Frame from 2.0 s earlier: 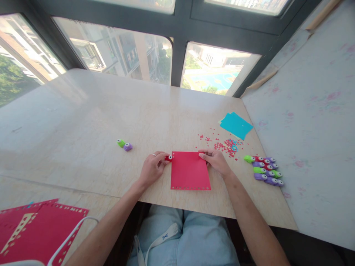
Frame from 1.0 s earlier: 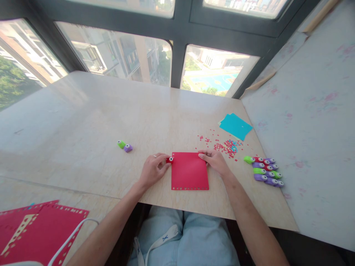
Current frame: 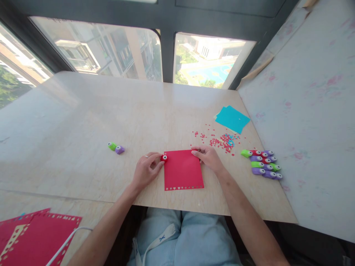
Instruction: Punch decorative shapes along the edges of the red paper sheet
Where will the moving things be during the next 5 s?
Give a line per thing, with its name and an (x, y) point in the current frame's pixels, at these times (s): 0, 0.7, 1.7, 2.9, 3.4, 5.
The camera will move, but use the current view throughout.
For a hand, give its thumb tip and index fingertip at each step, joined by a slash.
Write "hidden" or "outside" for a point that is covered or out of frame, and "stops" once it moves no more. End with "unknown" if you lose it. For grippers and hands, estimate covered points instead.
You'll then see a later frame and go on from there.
red craft punch: (164, 157) (164, 158) (164, 157) (165, 157) (165, 157) (240, 176)
left hand: (162, 161)/(164, 157) (163, 162)/(164, 157) (160, 157)/(156, 163) (169, 157)/(163, 160) (169, 157)/(161, 160) (247, 183)/(239, 176)

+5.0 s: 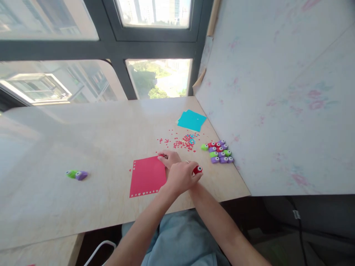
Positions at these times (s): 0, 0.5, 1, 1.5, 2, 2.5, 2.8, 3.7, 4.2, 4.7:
red paper sheet: hidden (147, 176) (145, 177) (150, 179) (150, 179) (150, 179) (151, 179) (154, 174) stops
red craft punch: (197, 170) (203, 155) stops
purple craft punch: (82, 175) (82, 175) (82, 175) (82, 175) (83, 177) (87, 176) (102, 178) (129, 176) stops
left hand: (201, 174)/(197, 170) (204, 158)/(202, 155) (170, 160)/(171, 157) (80, 186)/(69, 183) (84, 180)/(80, 177) (90, 178)/(87, 175) (105, 181)/(103, 178) (129, 179)/(130, 174) stops

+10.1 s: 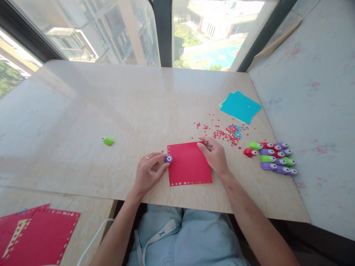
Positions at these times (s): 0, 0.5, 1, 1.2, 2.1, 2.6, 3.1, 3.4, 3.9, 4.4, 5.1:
left hand: (167, 164)/(166, 156) (167, 163)/(168, 157) (167, 163)/(167, 157) (167, 163)/(167, 156) (170, 156)/(162, 165) (173, 159)/(166, 165) (173, 158)/(165, 162) (173, 159)/(164, 162) (174, 159)/(164, 160) (175, 159)/(160, 160) (175, 160)/(160, 161)

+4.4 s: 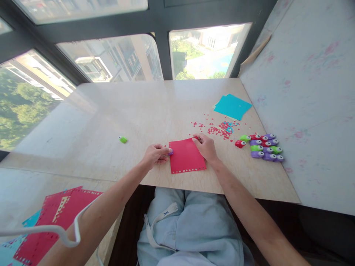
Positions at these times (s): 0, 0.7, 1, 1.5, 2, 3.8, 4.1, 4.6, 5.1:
purple craft punch: (170, 152) (171, 152) (171, 152) (170, 151) (162, 151) (242, 150) stops
green craft punch: (123, 140) (123, 140) (123, 140) (123, 140) (123, 140) (123, 140) (123, 140) (121, 140) (153, 149)
left hand: (174, 150)/(163, 151) (174, 150)/(162, 152) (173, 150)/(163, 152) (174, 153)/(168, 150) (164, 151)/(162, 153) (200, 142)/(200, 141) (138, 139)/(135, 134) (126, 138)/(121, 138) (152, 152)/(152, 146)

